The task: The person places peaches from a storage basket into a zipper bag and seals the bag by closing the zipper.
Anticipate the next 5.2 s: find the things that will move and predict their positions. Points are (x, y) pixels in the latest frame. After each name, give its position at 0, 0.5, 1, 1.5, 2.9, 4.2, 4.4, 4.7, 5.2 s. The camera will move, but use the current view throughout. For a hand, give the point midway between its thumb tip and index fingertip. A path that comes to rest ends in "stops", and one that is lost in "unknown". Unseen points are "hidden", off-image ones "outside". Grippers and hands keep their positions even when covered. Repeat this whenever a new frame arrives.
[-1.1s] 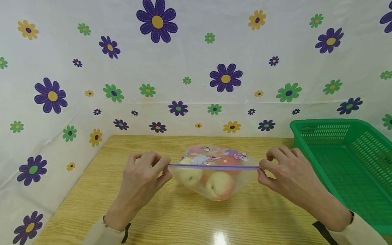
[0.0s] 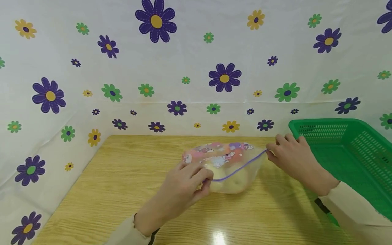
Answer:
printed zipper bag of peaches: (223, 167) (222, 165) (222, 168) (229, 169) (243, 172) (217, 186) (218, 186) (220, 183) (212, 164)
left hand: (203, 175) (227, 178) (245, 183) (258, 183) (199, 153) (183, 194) (195, 178) (228, 195) (220, 173)
right hand: (259, 151) (262, 147) (263, 143) (268, 141) (269, 144) (257, 152) (255, 154) (256, 157) (254, 166)

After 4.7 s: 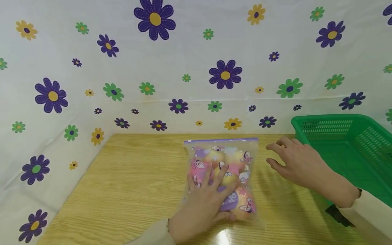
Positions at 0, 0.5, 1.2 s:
printed zipper bag of peaches: (222, 181) (214, 162) (209, 163)
left hand: (229, 193) (222, 171) (210, 168)
right hand: (257, 154) (255, 163) (248, 170)

